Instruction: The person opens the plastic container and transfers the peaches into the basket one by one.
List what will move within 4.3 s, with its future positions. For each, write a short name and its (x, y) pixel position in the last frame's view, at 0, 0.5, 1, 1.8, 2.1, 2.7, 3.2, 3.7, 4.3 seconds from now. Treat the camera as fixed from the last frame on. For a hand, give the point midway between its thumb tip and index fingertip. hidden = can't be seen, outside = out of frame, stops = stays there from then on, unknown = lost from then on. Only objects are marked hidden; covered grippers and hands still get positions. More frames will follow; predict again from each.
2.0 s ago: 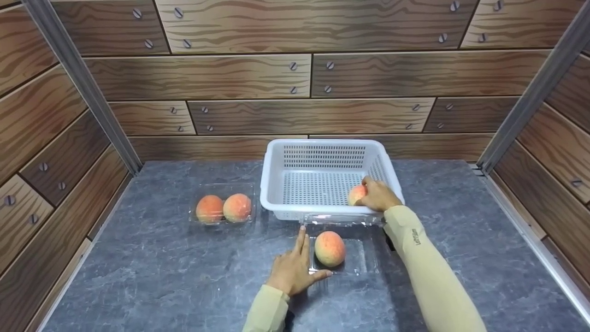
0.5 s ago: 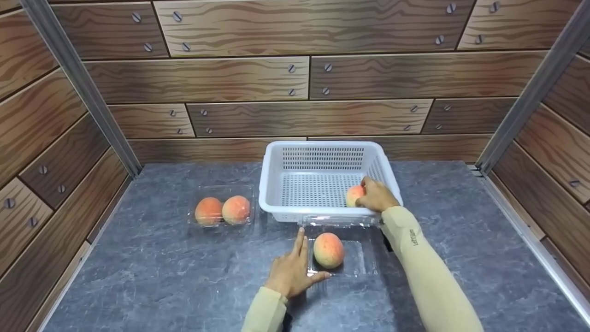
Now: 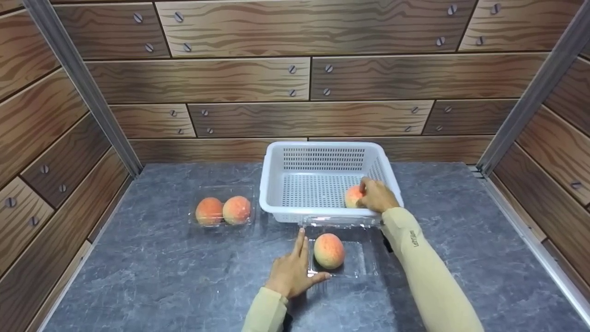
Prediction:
red-yellow peach: (355, 197) (355, 196) (353, 182) stops
right hand: (367, 202) (368, 205) (365, 199) (369, 191) (374, 192) (377, 194) (379, 197) (381, 199) (382, 204)

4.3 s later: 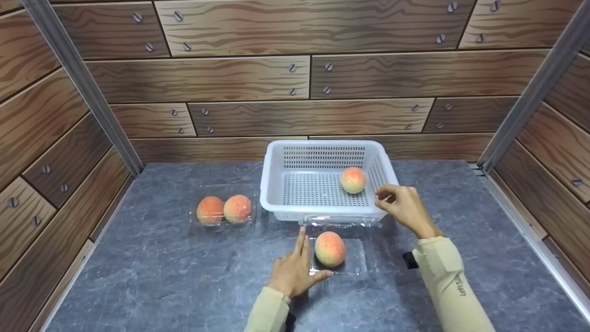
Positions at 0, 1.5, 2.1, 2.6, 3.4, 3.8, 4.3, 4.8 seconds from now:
right hand: (383, 202) (385, 219) (385, 230) (377, 233) (358, 234) (345, 240) (333, 246) (329, 252)

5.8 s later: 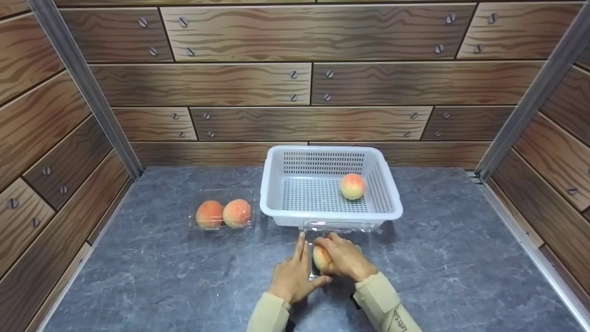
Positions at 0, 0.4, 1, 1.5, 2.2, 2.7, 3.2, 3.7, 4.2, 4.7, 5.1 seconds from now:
red-yellow peach: (324, 256) (324, 257) (335, 256) (340, 257) (348, 256) (356, 255) (362, 256) (368, 256) (378, 254) (384, 255) (390, 251)
right hand: (328, 259) (328, 259) (337, 258) (343, 260) (349, 259) (356, 257) (361, 258) (366, 257) (376, 255) (381, 257) (388, 253)

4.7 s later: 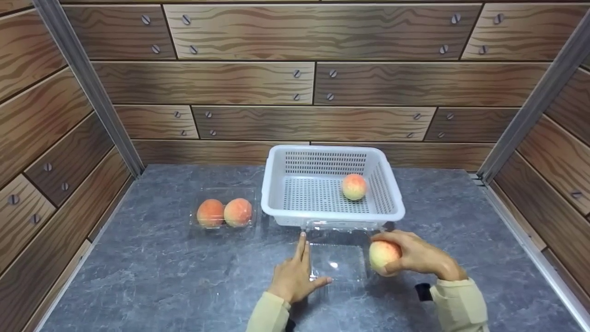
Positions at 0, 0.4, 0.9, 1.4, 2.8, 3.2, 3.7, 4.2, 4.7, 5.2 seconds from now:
red-yellow peach: (385, 256) (392, 253) (398, 241) (398, 230) (387, 210) (385, 209) (380, 203) (376, 197) (372, 197) (371, 199)
right hand: (383, 258) (389, 255) (395, 245) (396, 233) (386, 214) (385, 212) (381, 206) (376, 201) stops

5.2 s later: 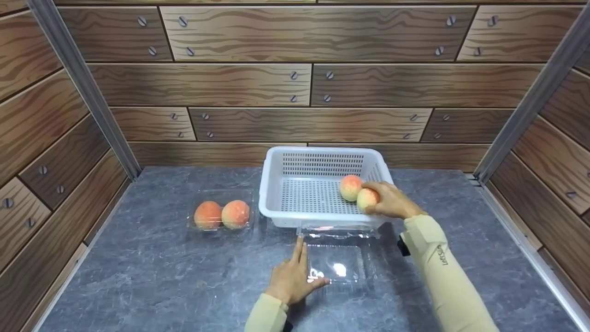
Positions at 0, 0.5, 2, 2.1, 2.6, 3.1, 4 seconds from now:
red-yellow peach: (369, 200) (367, 200) (362, 203) (362, 203) (360, 202) stops

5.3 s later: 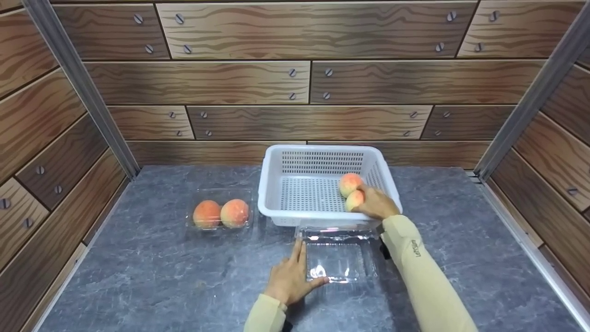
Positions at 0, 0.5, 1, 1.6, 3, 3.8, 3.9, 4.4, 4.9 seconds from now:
right hand: (359, 200) (362, 204) (361, 203) (363, 205) (374, 215) (384, 228) (384, 230) (379, 237) (381, 238)

